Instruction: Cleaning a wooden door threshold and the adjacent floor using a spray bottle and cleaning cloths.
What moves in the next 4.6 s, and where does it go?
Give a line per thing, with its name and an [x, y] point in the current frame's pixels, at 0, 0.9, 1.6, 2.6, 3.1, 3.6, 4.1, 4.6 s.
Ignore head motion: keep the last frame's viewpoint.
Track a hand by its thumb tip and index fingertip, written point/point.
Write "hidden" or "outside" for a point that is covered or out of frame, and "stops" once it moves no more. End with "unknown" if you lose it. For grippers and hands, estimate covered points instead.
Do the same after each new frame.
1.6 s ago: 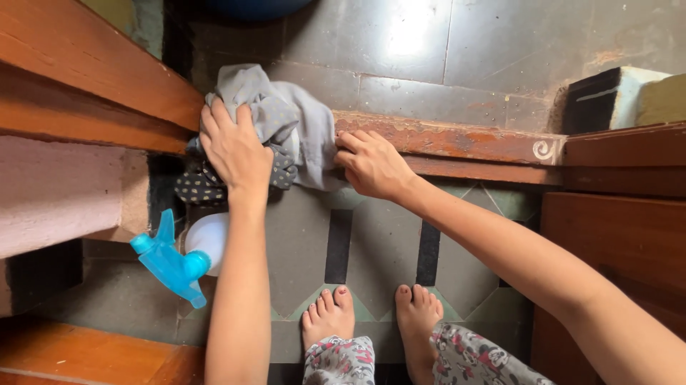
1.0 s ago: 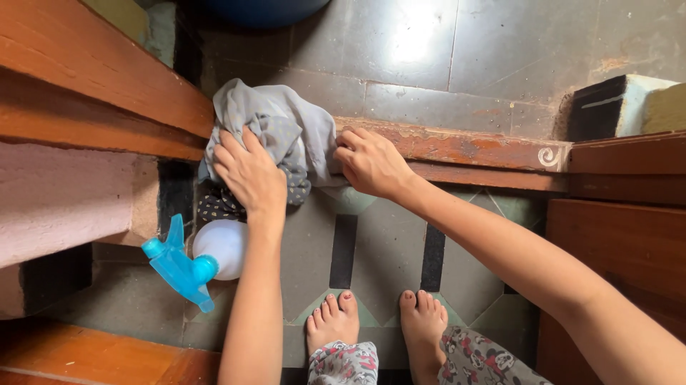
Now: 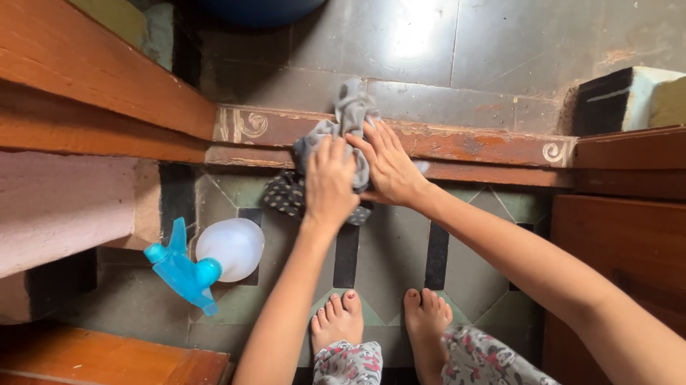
bunched grey and black dotted cleaning cloth: [334, 158] [357, 128] [341, 181] [300, 168] [312, 166] [334, 152] [315, 144] [320, 149]
left hand: [350, 185]/[352, 155] [306, 162]/[291, 145] [343, 178]/[312, 133] [275, 164]/[276, 149] [278, 159]/[281, 146] [352, 176]/[341, 125] [317, 174]/[311, 130] [325, 186]/[332, 143]
right hand: [354, 195]/[351, 135] [363, 146]/[362, 92] [336, 189]/[323, 160] [334, 179]/[308, 176] [342, 194]/[317, 171] [371, 179]/[333, 136] [367, 170]/[343, 138] [369, 169]/[349, 145]

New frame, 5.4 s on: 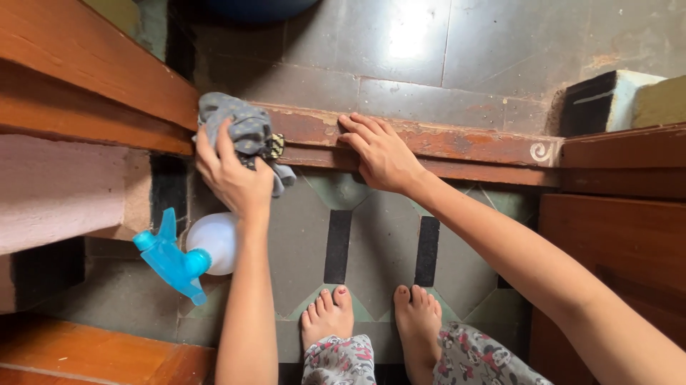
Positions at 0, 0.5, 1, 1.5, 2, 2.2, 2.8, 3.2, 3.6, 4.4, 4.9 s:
bunched grey and black dotted cleaning cloth: [242, 137] [257, 133] [277, 132] [328, 139] [384, 149] [386, 154] [403, 137] [507, 156] [425, 144] [523, 158] [517, 164]
left hand: [264, 160]/[237, 120] [281, 153]/[256, 113] [295, 157]/[269, 116] [332, 164]/[319, 121] [376, 166]/[364, 116] [374, 157]/[365, 124] [386, 153]/[374, 124] [388, 163]/[381, 136] [380, 185]/[382, 151] [442, 183]/[466, 152] [450, 181]/[478, 152]
right hand: [365, 158]/[344, 136] [371, 157]/[349, 138] [391, 154]/[369, 135] [416, 159]/[401, 139] [361, 202]/[364, 133] [378, 180]/[376, 133] [376, 164]/[378, 129] [488, 162]/[504, 140] [407, 160]/[407, 127] [494, 167]/[517, 137] [493, 179]/[507, 149]

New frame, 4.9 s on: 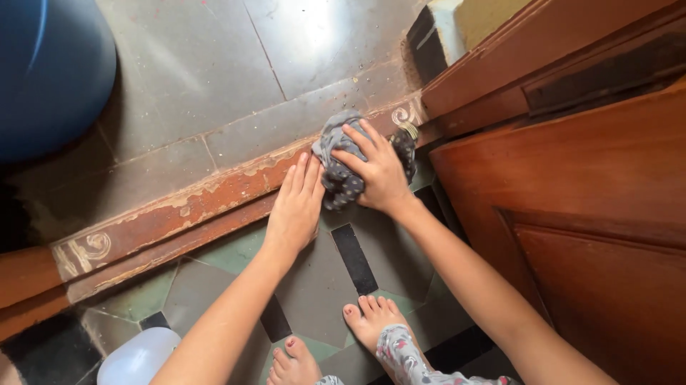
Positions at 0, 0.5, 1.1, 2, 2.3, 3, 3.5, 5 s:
bunched grey and black dotted cleaning cloth: [356, 158] [358, 159] [384, 135] [356, 152] [321, 171] [324, 170] [322, 170] [315, 178]
left hand: [313, 203]/[319, 165] [312, 207]/[319, 166] [301, 210]/[307, 167] [265, 235]/[268, 189] [263, 231]/[264, 188] [252, 235]/[249, 190] [249, 238]/[244, 191] [247, 232]/[235, 189]
right hand: [348, 181]/[336, 153] [365, 182]/[345, 153] [372, 155]/[379, 120] [336, 171]/[345, 143] [316, 191]/[311, 170] [322, 185]/[314, 155] [320, 191]/[303, 159] [321, 194]/[301, 168]

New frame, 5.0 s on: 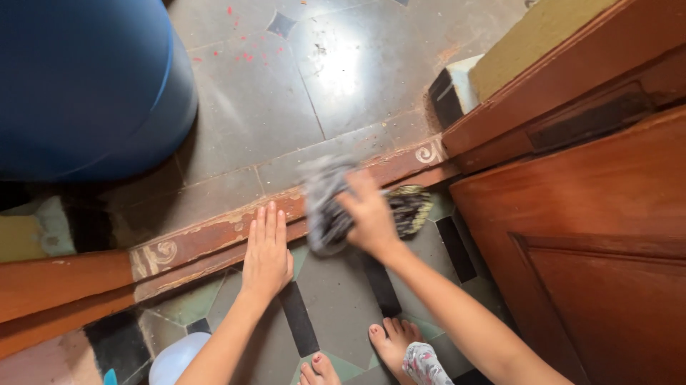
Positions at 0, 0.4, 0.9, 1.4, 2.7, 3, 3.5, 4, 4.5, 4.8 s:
bunched grey and black dotted cleaning cloth: [348, 205] [381, 188] [375, 188] [347, 195] [154, 269] [131, 298] outside outside outside outside
left hand: [283, 250]/[278, 211] [291, 251]/[291, 211] [284, 253]/[281, 212] [264, 256]/[244, 218] [172, 284]/[141, 288] [144, 306]/[133, 299] outside outside outside outside
right hand: [352, 221]/[337, 196] [378, 203]/[375, 176] [369, 200]/[368, 175] [352, 217]/[341, 186] [177, 283]/[143, 259] [137, 309]/[106, 286] outside outside outside outside

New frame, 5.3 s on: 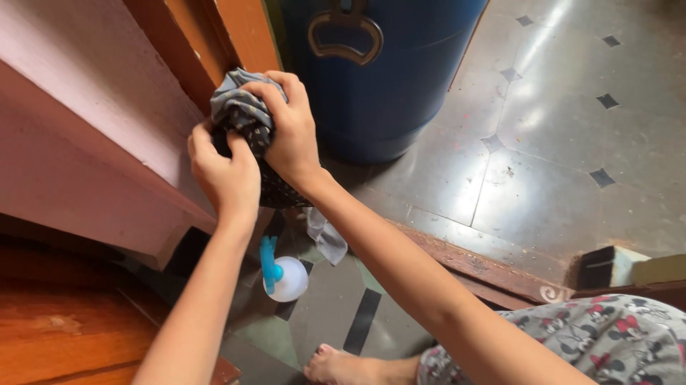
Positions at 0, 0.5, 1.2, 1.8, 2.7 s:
bunched grey and black dotted cleaning cloth: [247, 115] [275, 143] [291, 157] [286, 168] [288, 177]
left hand: [233, 133]/[219, 120] [267, 145]/[244, 136] [264, 156]/[250, 150] [256, 164]/[257, 151] [287, 192]/[279, 185]
right hand: [244, 120]/[247, 87] [270, 145]/[279, 123] [278, 157]/[280, 133] [281, 169]/[287, 149] [285, 169]/[289, 150]

